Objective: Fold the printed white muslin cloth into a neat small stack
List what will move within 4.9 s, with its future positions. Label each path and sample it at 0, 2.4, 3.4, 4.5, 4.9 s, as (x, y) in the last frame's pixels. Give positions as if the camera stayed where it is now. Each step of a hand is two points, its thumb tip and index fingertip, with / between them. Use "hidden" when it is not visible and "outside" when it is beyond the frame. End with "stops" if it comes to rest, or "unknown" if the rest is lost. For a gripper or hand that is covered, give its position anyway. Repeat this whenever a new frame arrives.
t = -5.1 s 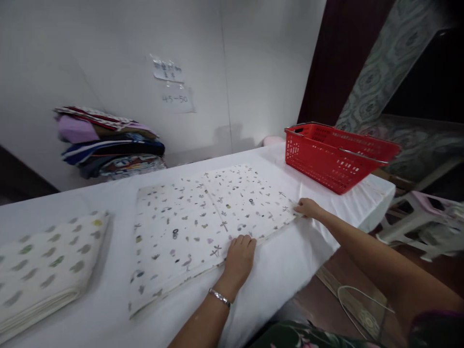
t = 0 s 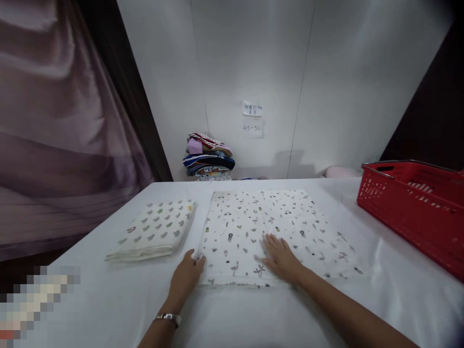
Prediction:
white muslin cloth with small mixed prints: (265, 232) (280, 228) (302, 230) (262, 238) (258, 238)
left hand: (203, 257)/(195, 251) (262, 174)/(261, 175) (285, 195)/(285, 194) (215, 231)/(211, 227) (250, 314)/(259, 286)
right hand: (263, 258)/(263, 240) (312, 248)/(311, 250) (359, 259)/(355, 258) (273, 312)/(274, 278) (316, 246)/(317, 241)

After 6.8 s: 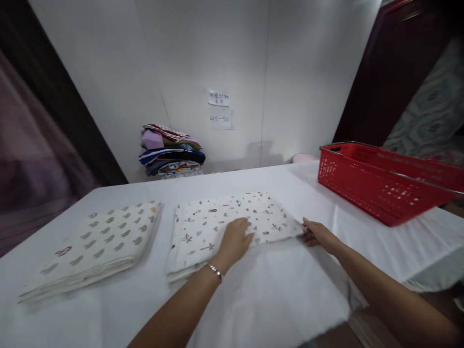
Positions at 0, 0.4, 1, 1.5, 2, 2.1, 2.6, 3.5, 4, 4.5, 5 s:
white muslin cloth with small mixed prints: (225, 224) (226, 228) (227, 226) (227, 227) (228, 226) (228, 226) (230, 227) (240, 228) (239, 228) (237, 228) (233, 228)
left hand: (250, 233)/(251, 224) (296, 238)/(295, 230) (290, 214)/(290, 218) (293, 226)/(295, 228) (292, 227)/(293, 228) (293, 227)/(294, 228) (287, 232)/(291, 230) (188, 267)/(195, 259) (183, 274)/(193, 264) (181, 280)/(193, 269) (174, 269)/(164, 262)
right hand: (302, 219)/(301, 227) (307, 220)/(304, 229) (295, 225)/(302, 232) (299, 227)/(302, 227) (302, 228)/(303, 223) (302, 227)/(302, 223) (300, 228)/(300, 223) stops

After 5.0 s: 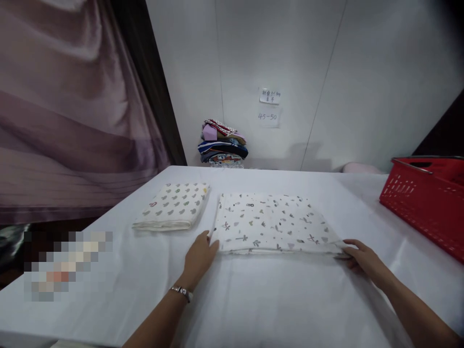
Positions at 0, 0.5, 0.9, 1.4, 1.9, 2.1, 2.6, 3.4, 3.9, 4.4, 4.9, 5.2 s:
white muslin cloth with small mixed prints: (270, 223) (269, 221) (267, 219) (275, 156) (277, 204) (278, 218) (278, 224) (275, 227) stops
left hand: (216, 240)/(209, 232) (219, 240)/(214, 245) (217, 230)/(216, 226) (228, 132)/(228, 134) (233, 212)/(230, 210) (227, 226)/(221, 223) (226, 229)/(219, 226) (231, 195)/(231, 197) (233, 195)/(237, 193) (230, 191)/(232, 192) (236, 195)/(232, 198) (233, 194)/(231, 199)
right hand: (341, 247)/(341, 243) (339, 241)/(338, 238) (341, 232)/(339, 225) (342, 145)/(344, 140) (341, 224)/(339, 218) (349, 241)/(346, 235) (345, 250)/(342, 245) (290, 205)/(292, 199) stops

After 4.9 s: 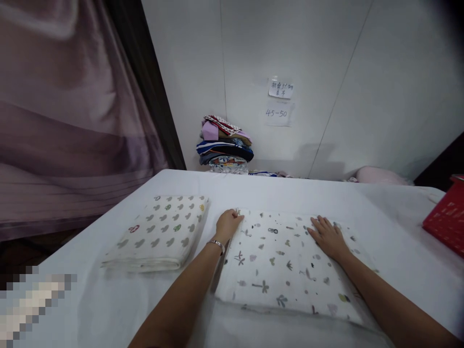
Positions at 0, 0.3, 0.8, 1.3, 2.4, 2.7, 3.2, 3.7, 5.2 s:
left hand: (242, 216)/(238, 219) (238, 214)/(236, 220) (241, 209)/(238, 215) (234, 236)/(233, 242) (233, 260)/(232, 269) (233, 260)/(233, 266) (234, 262)/(235, 266) (228, 256)/(231, 261) (232, 260)/(229, 255)
right hand: (312, 230)/(312, 220) (311, 230)/(312, 219) (311, 230)/(312, 220) (312, 229)/(312, 220) (235, 239)/(238, 246) (237, 240)/(237, 245) (230, 241)/(235, 246) (238, 241)/(238, 240) unknown

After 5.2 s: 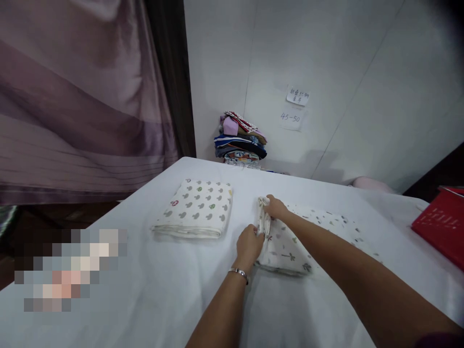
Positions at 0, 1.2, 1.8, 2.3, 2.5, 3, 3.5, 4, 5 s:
left hand: (261, 234)/(257, 231) (265, 209)/(266, 208) (262, 208)/(266, 209) (259, 201)/(260, 201) (259, 200)/(260, 199) (262, 201)/(263, 202) (261, 198)/(263, 198) stops

